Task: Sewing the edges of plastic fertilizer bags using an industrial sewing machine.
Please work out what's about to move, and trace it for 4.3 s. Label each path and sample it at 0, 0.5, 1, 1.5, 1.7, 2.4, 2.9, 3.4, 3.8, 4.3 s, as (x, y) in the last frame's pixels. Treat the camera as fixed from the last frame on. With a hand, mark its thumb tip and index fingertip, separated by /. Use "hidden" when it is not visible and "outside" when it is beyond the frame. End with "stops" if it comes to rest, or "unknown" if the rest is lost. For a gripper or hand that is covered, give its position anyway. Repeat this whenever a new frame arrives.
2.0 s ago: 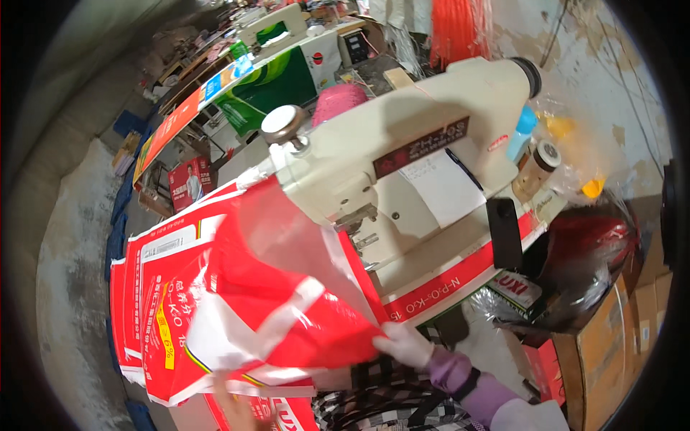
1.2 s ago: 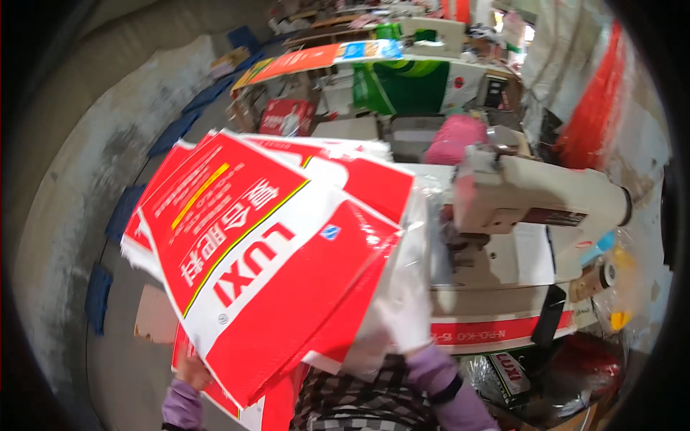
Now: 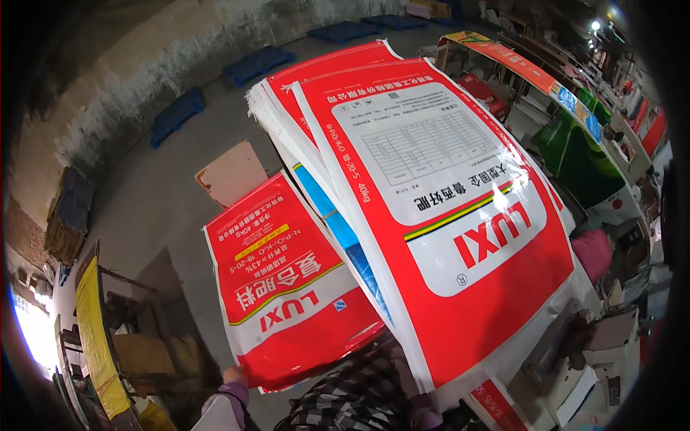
red and white LUXI fertilizer bag: (286, 282) (323, 314) stops
red and white LUXI fertilizer bag: (447, 205) (447, 205) (447, 205) (462, 200) (463, 195) (452, 194) (419, 220) (435, 239) (419, 231) (353, 180)
left hand: (242, 366)/(237, 370) (336, 339)/(340, 325) (477, 392)/(480, 378) (498, 347)/(493, 348) (498, 339)/(492, 342) (497, 332)/(482, 336) (337, 392)/(338, 387) (310, 367)/(324, 364) (290, 350)/(300, 344) (443, 65)/(452, 65)
right hand: (393, 360)/(395, 357) (399, 403)/(399, 395) (418, 407)/(417, 400) (500, 359)/(489, 361) (519, 374)/(526, 373) (480, 368)/(478, 353) (488, 340)/(486, 336) (552, 371)/(577, 374) (534, 351)/(539, 346) (437, 403)/(448, 388)

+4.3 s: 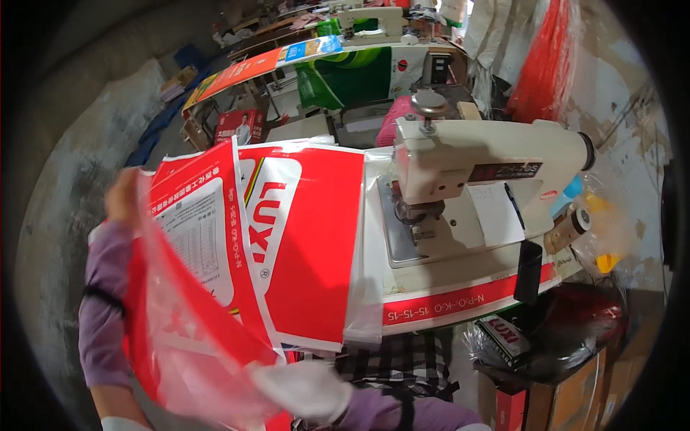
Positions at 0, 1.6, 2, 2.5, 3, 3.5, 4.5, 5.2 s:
red and white LUXI fertilizer bag: (194, 280) (315, 195) (297, 221) (305, 241) (290, 241) (295, 229) (298, 220) (294, 233)
left hand: (147, 183)/(154, 174) (302, 294)/(298, 281) (380, 340)/(387, 336) (373, 409)/(366, 387) (359, 405)/(367, 400) (343, 305)/(366, 286) (352, 341)/(362, 328) (362, 337)/(366, 328)
right hand: (290, 366)/(284, 351) (404, 270)/(402, 259) (394, 295)/(384, 286) (386, 380)/(387, 356) (372, 324)/(386, 308) (389, 342)/(398, 322) (390, 288)/(395, 288) (402, 328)/(396, 312)

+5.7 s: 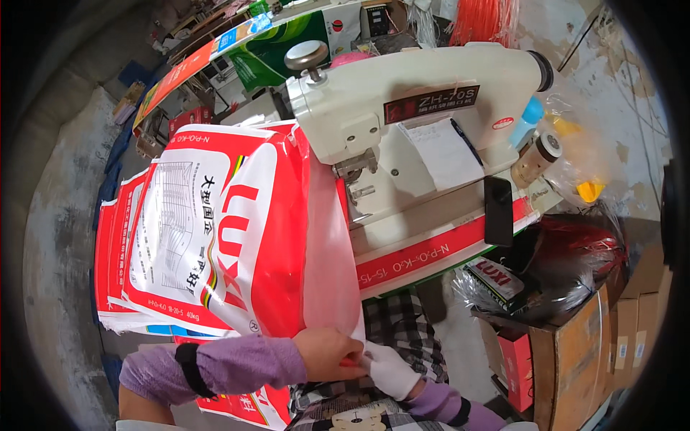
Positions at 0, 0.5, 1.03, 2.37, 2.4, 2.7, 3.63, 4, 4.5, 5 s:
red and white LUXI fertilizer bag: (243, 232) (236, 234) (238, 226) (206, 224) (207, 234) (199, 247) (231, 257) (225, 209) (189, 247) (186, 271)
left hand: (363, 366)/(350, 359) (336, 345)/(328, 341) (356, 357)/(350, 350) (79, 270)/(77, 258) (88, 277)/(84, 260) (384, 273)/(398, 246) (260, 371)/(251, 348) (196, 289)/(183, 263) (129, 343)/(127, 341) (177, 369)/(188, 353)
right hand: (354, 356)/(342, 349) (355, 354)/(349, 360) (352, 285)/(365, 247) (327, 312)/(319, 302) (325, 318)/(316, 309) (341, 335)/(333, 331) (362, 318)/(367, 313) (297, 295)/(306, 284) (342, 270)/(337, 270) (268, 384)/(263, 377)

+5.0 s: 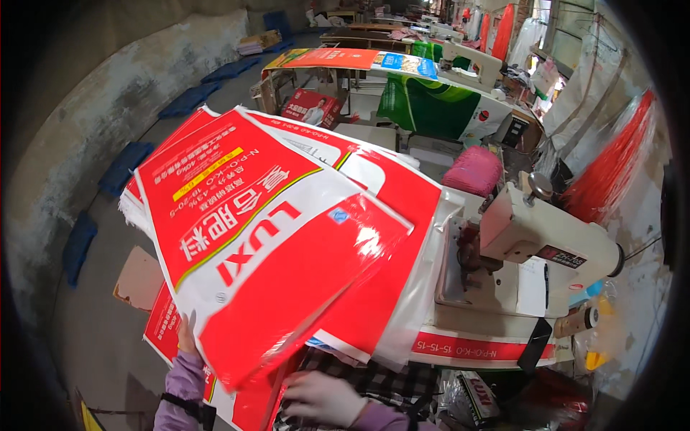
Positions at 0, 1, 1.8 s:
red and white LUXI fertilizer bag: (264, 237) (216, 345) (231, 353)
left hand: (184, 312)/(204, 304) outside outside/(234, 419)
right hand: (306, 393)/(304, 384) (302, 340)/(300, 343) (347, 364)/(341, 361)

